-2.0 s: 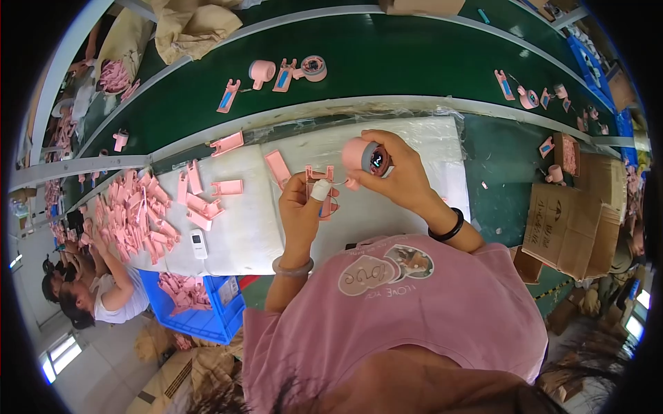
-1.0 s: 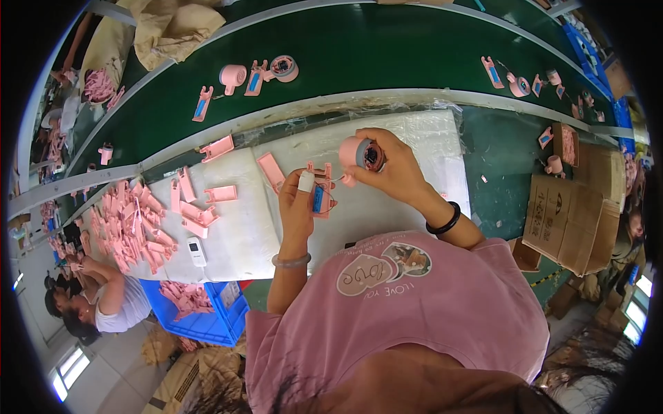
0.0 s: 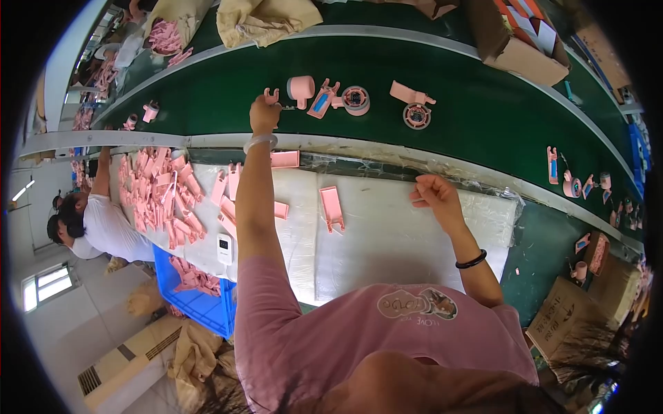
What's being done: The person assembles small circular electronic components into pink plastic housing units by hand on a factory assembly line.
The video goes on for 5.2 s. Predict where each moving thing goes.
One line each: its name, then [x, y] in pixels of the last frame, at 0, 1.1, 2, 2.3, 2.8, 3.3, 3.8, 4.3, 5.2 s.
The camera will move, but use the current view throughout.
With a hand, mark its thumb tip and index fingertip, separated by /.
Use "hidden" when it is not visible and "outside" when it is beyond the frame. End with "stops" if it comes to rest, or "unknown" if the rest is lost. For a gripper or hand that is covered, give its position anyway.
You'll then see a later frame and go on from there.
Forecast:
pink mini fan head with wired handle: [298, 91] [423, 332] [428, 304] [428, 304] [429, 302] [426, 303] [434, 298] [455, 274] [449, 261]
left hand: [277, 104]/[268, 98] [386, 263]/[402, 241] [400, 269]/[418, 239] [399, 270]/[417, 240] [402, 266]/[418, 240] [410, 259]/[418, 241] [407, 258]/[414, 244] [395, 246]/[393, 235] [395, 243]/[395, 234]
right hand: [421, 186]/[417, 180] [418, 275]/[416, 271] [423, 258]/[425, 258] [424, 261]/[426, 260] [423, 258]/[426, 257] [422, 258]/[425, 259] [435, 247]/[443, 222] [421, 254]/[450, 219] [420, 251]/[446, 215]

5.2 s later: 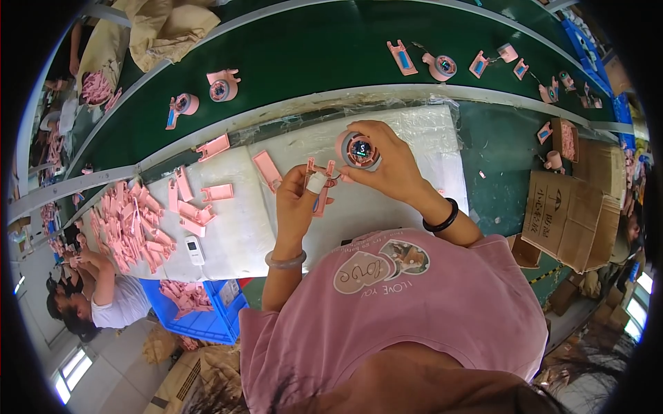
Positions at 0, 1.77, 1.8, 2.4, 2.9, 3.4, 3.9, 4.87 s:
pink mini fan head with wired handle: [354, 154] [199, 103] stops
pink mini fan head with wired handle: [440, 66] [345, 97] [338, 107] [320, 160] [328, 176] [331, 168] [335, 167] [384, 254]
left hand: [320, 175]/[320, 168] [310, 132]/[301, 112] [312, 131]/[304, 111] [322, 153]/[325, 147] [328, 166]/[330, 145] [332, 187]/[339, 149] [336, 190]/[344, 154] [366, 216]/[366, 192]
right hand: [346, 172]/[353, 127] [360, 116]/[354, 109] [356, 129]/[349, 122] [364, 151]/[361, 144] [356, 165]/[356, 156] [355, 169]/[353, 163] [359, 174]/[355, 166] [378, 213]/[380, 211]

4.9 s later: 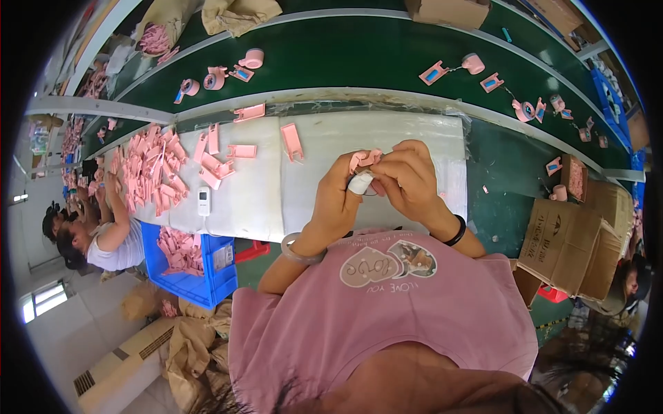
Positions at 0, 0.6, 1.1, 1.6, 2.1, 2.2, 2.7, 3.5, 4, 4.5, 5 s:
pink mini fan head with wired handle: [369, 168] [403, 204] [418, 209] [257, 213] [301, 175] [321, 163] [343, 91] [270, 61] stops
pink mini fan head with wired handle: [471, 64] [471, 64] [471, 64] [471, 64] [471, 64] [471, 64] [471, 64] [371, 86] [325, 215] [269, 188] [274, 193]
left hand: [365, 173]/[369, 155] [377, 208]/[377, 192] [354, 194]/[353, 188] [282, 190]/[292, 180] [282, 176]/[289, 172] [286, 171]/[293, 170] [308, 92]/[312, 98] [310, 134]/[313, 107] [314, 205]/[330, 163] [293, 169]/[305, 160] [298, 192]/[310, 167]
right hand: [376, 175]/[377, 167] [392, 193]/[375, 166] [383, 215]/[419, 170] [298, 213]/[314, 172] [308, 193]/[319, 144] [317, 184]/[332, 136] [335, 102]/[351, 82] [377, 96]/[374, 93] [333, 181]/[325, 183] [335, 173]/[330, 167] [322, 183]/[316, 180]

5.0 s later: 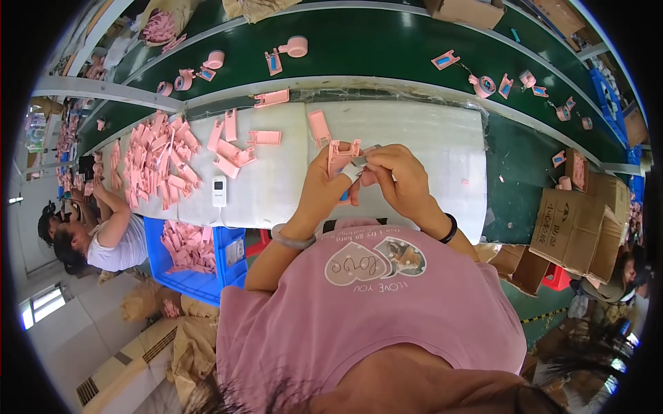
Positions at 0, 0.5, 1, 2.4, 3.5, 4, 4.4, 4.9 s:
pink mini fan head with wired handle: [354, 166] [357, 163] [359, 163] [391, 143] [390, 131] [373, 95] [332, 60] [313, 59]
pink mini fan head with wired handle: [483, 85] [483, 85] [483, 85] [483, 85] [483, 85] [483, 85] [428, 25] [404, 33]
left hand: [344, 174]/[357, 149] [348, 182]/[358, 148] [353, 179]/[364, 151] [333, 154]/[333, 152] [340, 150]/[341, 149] [335, 105]/[334, 110] [308, 60]/[306, 64] [327, 97]/[323, 78]
right hand: [372, 165]/[370, 161] [370, 170]/[369, 165] [370, 169]/[369, 164] [379, 164]/[402, 122] [377, 152]/[400, 114] [362, 111]/[380, 83] [372, 56]/[378, 41] [377, 70]/[379, 72]

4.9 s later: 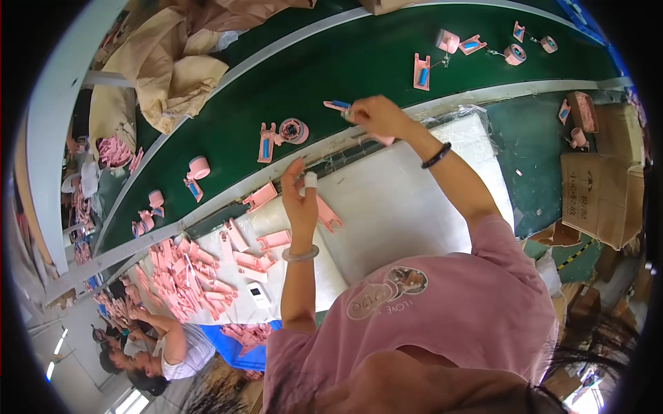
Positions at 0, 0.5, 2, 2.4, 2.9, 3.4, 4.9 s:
pink mini fan head with wired handle: [373, 126] [434, 313] [379, 332] [380, 324] [381, 314] [385, 311] [370, 203]
left hand: [314, 181]/[299, 161] [373, 267]/[378, 252] [373, 295]/[376, 259] [377, 292]/[380, 264] [383, 283]/[381, 260] [373, 278]/[382, 258] [339, 221]/[338, 214]
right hand: [350, 120]/[352, 119] [394, 267]/[387, 270] [392, 274]/[387, 278] [391, 272]/[388, 275] [393, 271]/[388, 276] [391, 256]/[393, 232] [366, 222]/[366, 178]

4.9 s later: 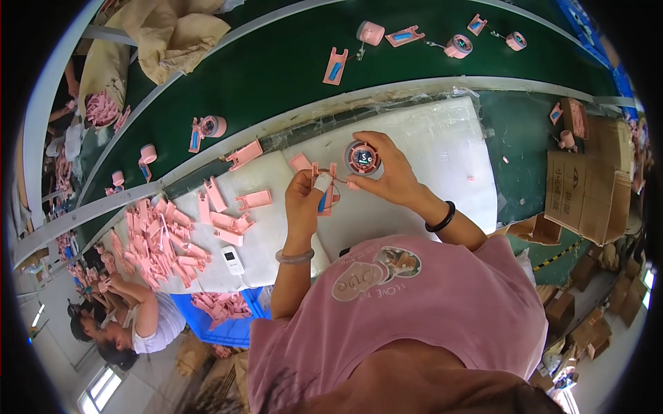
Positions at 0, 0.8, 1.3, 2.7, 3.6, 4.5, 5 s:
pink mini fan head with wired handle: [359, 160] [285, 84] [262, 89] stops
pink mini fan head with wired handle: [370, 34] [359, 38] [322, 102] [400, 270] [363, 270] [360, 279] [367, 264]
left hand: [324, 181]/[323, 174] [264, 99]/[258, 102] [324, 156]/[301, 120] [347, 250]/[366, 228] [355, 248]/[348, 223] [358, 269]/[357, 236] [360, 239]/[360, 218]
right hand: [352, 182]/[357, 136] [350, 69]/[343, 60] [334, 109]/[334, 108] [399, 215]/[390, 230] [374, 246]/[375, 247] [367, 245]/[370, 245] [370, 233]/[373, 237]

